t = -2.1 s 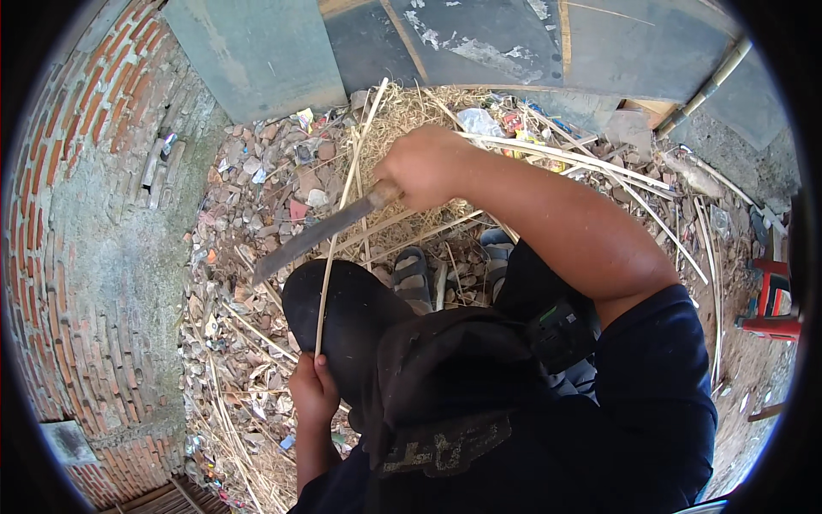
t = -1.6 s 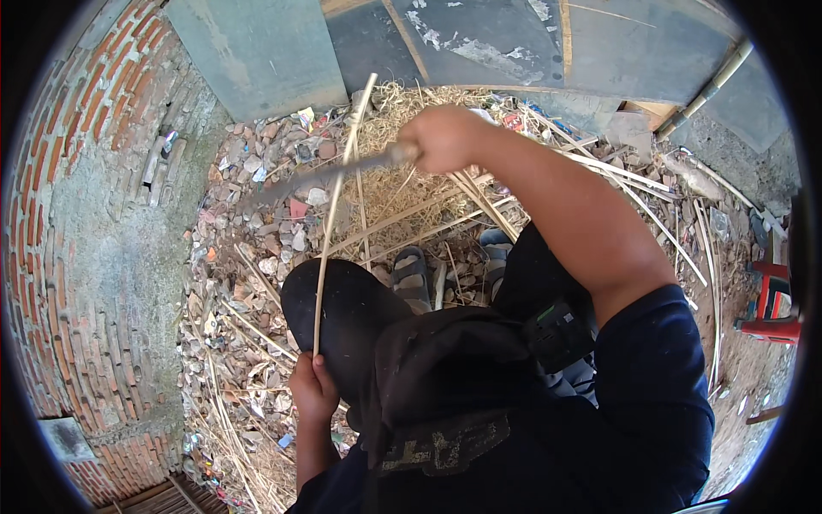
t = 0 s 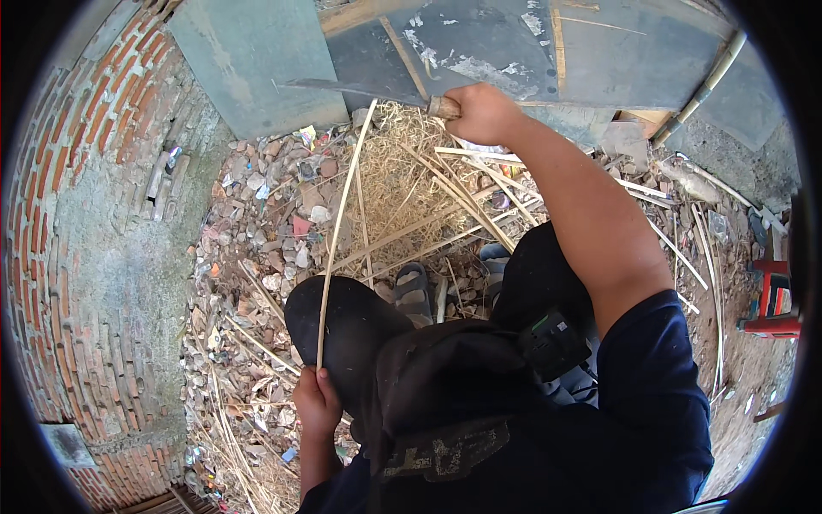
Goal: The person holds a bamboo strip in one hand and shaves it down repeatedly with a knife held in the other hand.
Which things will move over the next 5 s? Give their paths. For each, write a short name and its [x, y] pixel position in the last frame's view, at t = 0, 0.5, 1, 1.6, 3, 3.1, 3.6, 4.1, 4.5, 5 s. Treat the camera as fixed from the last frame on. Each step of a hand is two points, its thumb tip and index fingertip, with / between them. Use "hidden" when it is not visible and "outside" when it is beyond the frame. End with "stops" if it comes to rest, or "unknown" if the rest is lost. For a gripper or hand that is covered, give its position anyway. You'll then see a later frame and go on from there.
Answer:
long knife with wooden handle: [379, 94] [357, 137] [330, 179] [338, 158] [371, 99] [375, 100] [404, 65] [421, 23] [432, 3] [431, 2]
thin bamboo strip: [337, 231] [335, 228] [330, 231] [331, 227] [342, 234] [342, 235] [329, 221] [354, 225] [361, 240] [355, 249]
left hand: [320, 368]/[323, 375] [315, 366]/[323, 378] [316, 364]/[318, 381] [318, 365]/[321, 378] [322, 366]/[322, 374] [321, 368]/[322, 376] [318, 369]/[320, 380] [322, 363]/[317, 371] [327, 373]/[312, 370] [318, 410]/[308, 407]
right hand: [456, 117]/[455, 108] [431, 155]/[428, 149] [405, 188]/[405, 182] [417, 173]/[414, 168] [440, 134]/[442, 127] [447, 131]/[447, 120] [453, 115]/[459, 108] [424, 95]/[423, 91] [435, 97]/[432, 97] [432, 91]/[428, 91]

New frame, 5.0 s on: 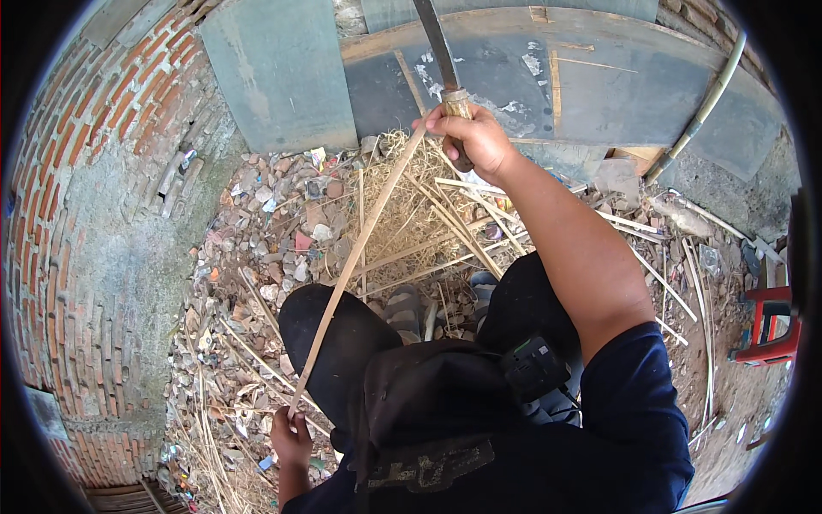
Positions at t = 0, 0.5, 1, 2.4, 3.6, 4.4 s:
long knife with wooden handle: [438, 45] [481, 43] [426, 105] [388, 160] [373, 174] [350, 222]
thin bamboo strip: [353, 260] [356, 253] [336, 237] [359, 256] [347, 235] [360, 251]
left hand: [301, 414]/[291, 410] [288, 410]/[286, 412] [298, 396]/[305, 407] [304, 385]/[304, 394] stops
right hand: [433, 124]/[430, 124] [457, 101]/[445, 90] [444, 146]/[448, 136] [446, 172]/[447, 169] [433, 198]/[432, 191] [417, 209]/[420, 208]

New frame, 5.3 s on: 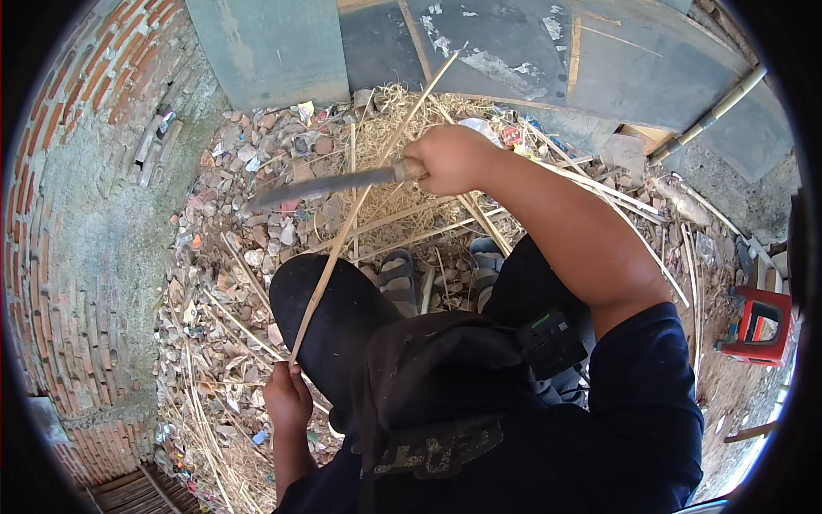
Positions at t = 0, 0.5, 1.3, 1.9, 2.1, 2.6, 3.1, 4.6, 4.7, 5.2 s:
long knife with wooden handle: [347, 181] [338, 206] [357, 141] [352, 193] [373, 120] [348, 154] [328, 203] [337, 171] [322, 212] [332, 201]
thin bamboo strip: [356, 209] [353, 205] [354, 204] [341, 201] [339, 203] [335, 203] [336, 205] [334, 197] stops
right hand: [429, 178]/[425, 171] [419, 182]/[414, 176] [436, 160]/[436, 153] [433, 173]/[432, 167] [447, 151]/[444, 149] [426, 176]/[425, 170] [413, 196]/[409, 186] [421, 179]/[415, 172] [406, 200]/[399, 192] [419, 184]/[418, 180]

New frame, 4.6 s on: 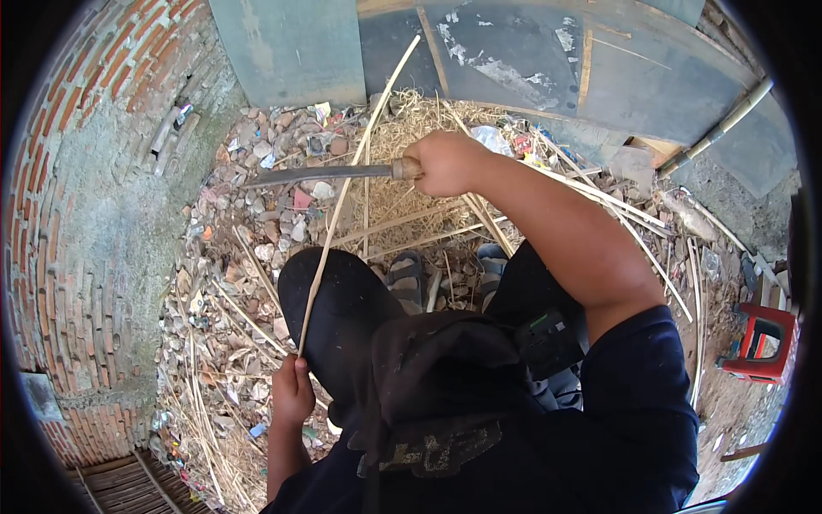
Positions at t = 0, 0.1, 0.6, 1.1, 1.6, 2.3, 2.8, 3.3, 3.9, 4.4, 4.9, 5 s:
long knife with wooden handle: [344, 171] [329, 210] [339, 200] [347, 162] [346, 154] [347, 204] [370, 136] [400, 106] [430, 63] [494, 78] [503, 81] [504, 79]
thin bamboo strip: [342, 197] [338, 201] [340, 197] [338, 198] [335, 194] [341, 205] [343, 206] [338, 210] [342, 214] [273, 229] [266, 267] [262, 299]
left hand: [300, 357]/[304, 372] [301, 363]/[304, 378] [300, 360]/[304, 378] [295, 356]/[301, 374] [297, 359]/[301, 377] [299, 368]/[306, 378] [298, 369]/[303, 383] [296, 373]/[300, 388] [292, 375]/[298, 389] [274, 351]/[279, 364] [285, 355]/[292, 366] [293, 364]/[297, 369]
right hand: [426, 181]/[421, 174] [411, 201]/[404, 193] [424, 186]/[424, 182] [429, 172]/[428, 167] [431, 167]/[426, 158] [430, 189]/[422, 181] [444, 160]/[442, 155] [454, 132]/[450, 131] [476, 110]/[485, 109] [510, 121]/[520, 117] stops

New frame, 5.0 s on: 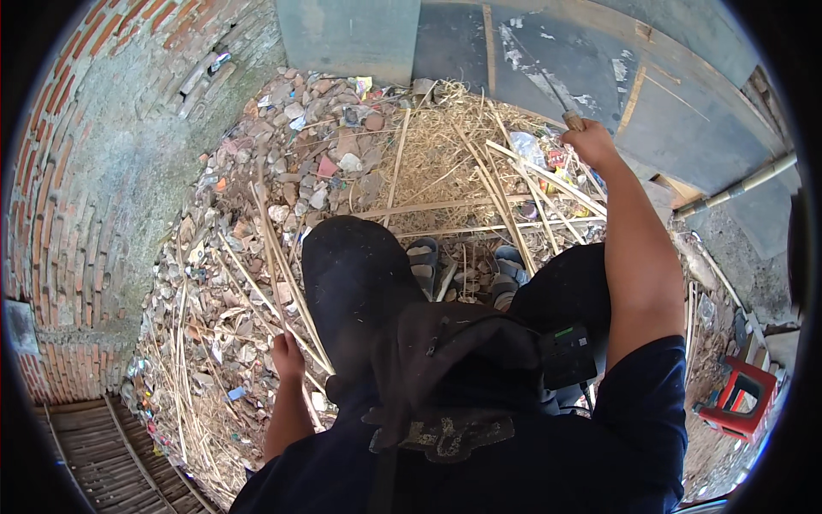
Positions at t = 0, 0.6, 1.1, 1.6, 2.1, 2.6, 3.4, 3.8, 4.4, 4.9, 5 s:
long knife with wooden handle: [557, 95] [605, 156] hidden hidden hidden hidden [633, 200] [559, 147] [431, 97] [405, 157] [416, 132]
thin bamboo strip: hidden hidden hidden hidden hidden hidden [566, 168] [529, 183] [464, 164] [425, 134] [426, 139]
left hand: [290, 331]/[292, 338] [327, 382]/[311, 375] [327, 348]/[312, 340] [330, 356]/[319, 349] [332, 352]/[326, 347] [334, 352]/[328, 347] [273, 288]/[269, 282] [339, 196]/[322, 153] [329, 326]/[321, 335] [318, 334]/[316, 353] [317, 333]/[317, 351]
right hand: [561, 136]/[570, 134] [607, 192]/[616, 188] [537, 333]/[538, 341] [533, 340]/[534, 348] [542, 332]/[544, 340] [572, 329]/[574, 333] [631, 260]/[639, 257] [616, 201]/[621, 186] [533, 131]/[524, 107] [488, 170]/[486, 155] [495, 159]/[492, 146]

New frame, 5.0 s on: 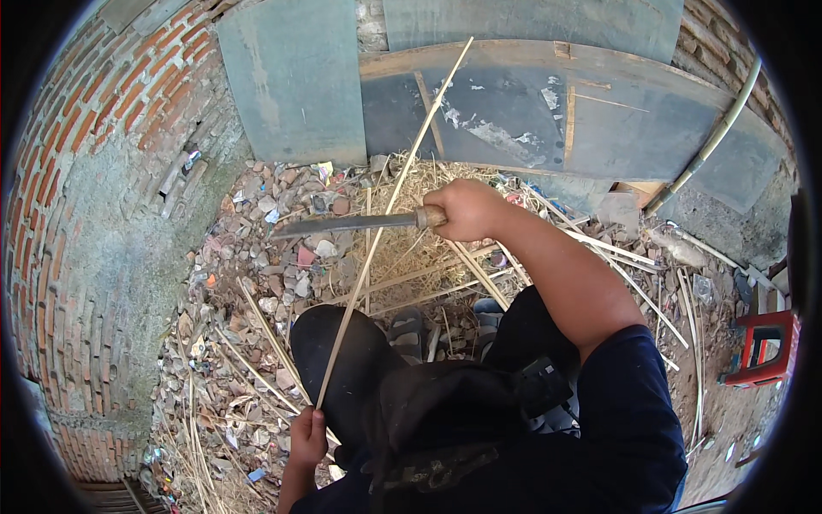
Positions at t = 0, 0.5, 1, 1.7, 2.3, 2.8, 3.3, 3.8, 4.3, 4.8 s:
long knife with wooden handle: [369, 221] [390, 193] [343, 272] [375, 205] [390, 183] [423, 131] [353, 261] [356, 262] [363, 237] [369, 250]
thin bamboo strip: [384, 221] [382, 232] [363, 223] [369, 238] [380, 235] [378, 225] [371, 232] [371, 237] [370, 243] [390, 251]
right hand: [443, 229]/[439, 218] [446, 213]/[444, 210] [416, 265]/[412, 256] [438, 217]/[440, 215] [450, 210]/[452, 205] [462, 186]/[467, 181] [429, 249]/[428, 241] [430, 252]/[428, 242] [432, 240]/[431, 233] [440, 244]/[439, 236]

